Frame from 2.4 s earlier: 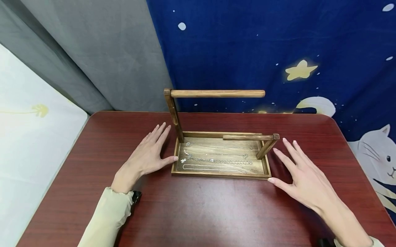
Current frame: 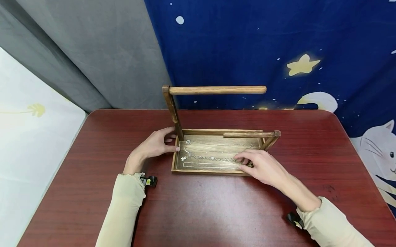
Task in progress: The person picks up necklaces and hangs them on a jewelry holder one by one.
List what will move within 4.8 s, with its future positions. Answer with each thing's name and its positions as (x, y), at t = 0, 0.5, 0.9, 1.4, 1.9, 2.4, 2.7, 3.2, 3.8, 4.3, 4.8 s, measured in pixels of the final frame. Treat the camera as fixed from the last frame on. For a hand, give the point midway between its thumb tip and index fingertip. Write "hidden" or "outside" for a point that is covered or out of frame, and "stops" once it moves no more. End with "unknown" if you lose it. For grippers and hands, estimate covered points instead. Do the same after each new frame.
right hand: (233, 163) (230, 163) (229, 164) (228, 164) (229, 165) (227, 164) (225, 163) (226, 162) stops

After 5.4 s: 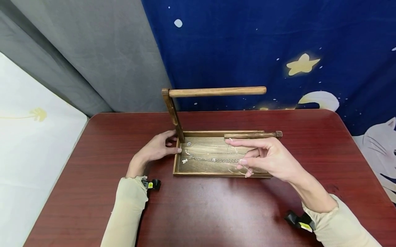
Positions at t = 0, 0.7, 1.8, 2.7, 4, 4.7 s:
thin smooth silver chain necklace: (235, 159) (249, 156) (272, 152) (297, 144) (290, 121) (280, 114)
right hand: (231, 152) (246, 145) (277, 136) (307, 126) (303, 98) (288, 92)

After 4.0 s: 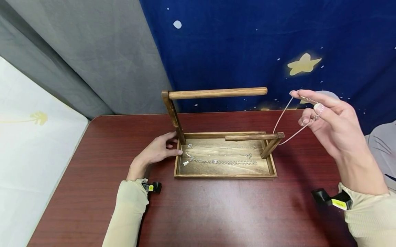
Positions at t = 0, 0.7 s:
thin smooth silver chain necklace: (292, 122) (282, 115)
right hand: (305, 98) (289, 92)

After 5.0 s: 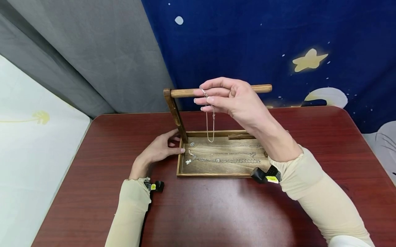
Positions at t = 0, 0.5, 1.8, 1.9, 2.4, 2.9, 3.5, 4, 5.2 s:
thin smooth silver chain necklace: (210, 115) (200, 117) (187, 116) stops
right hand: (199, 93) (190, 95) (175, 101) (176, 103) (179, 108) (187, 108) (198, 108) (207, 112) (229, 129)

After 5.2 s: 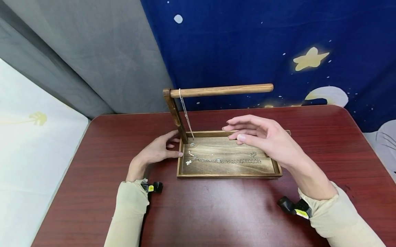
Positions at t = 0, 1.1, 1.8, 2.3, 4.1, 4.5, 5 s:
right hand: (230, 130) (235, 148) (235, 154) (234, 157) (235, 157) stops

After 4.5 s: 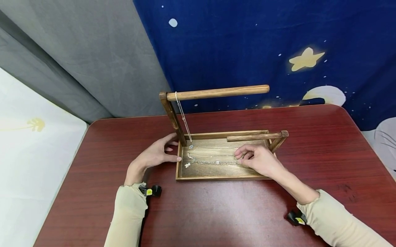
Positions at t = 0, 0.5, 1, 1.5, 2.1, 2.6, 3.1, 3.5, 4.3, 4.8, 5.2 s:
silver link necklace with pendant: (222, 163) (222, 163) (222, 163) (222, 163) (223, 163) (225, 163) (226, 164) (227, 163) (230, 166) (233, 162) (246, 160)
right hand: (234, 160) (234, 162) (233, 164) (235, 163) (233, 161) (233, 158) (233, 159) (233, 162) (235, 162) (239, 155) (248, 150)

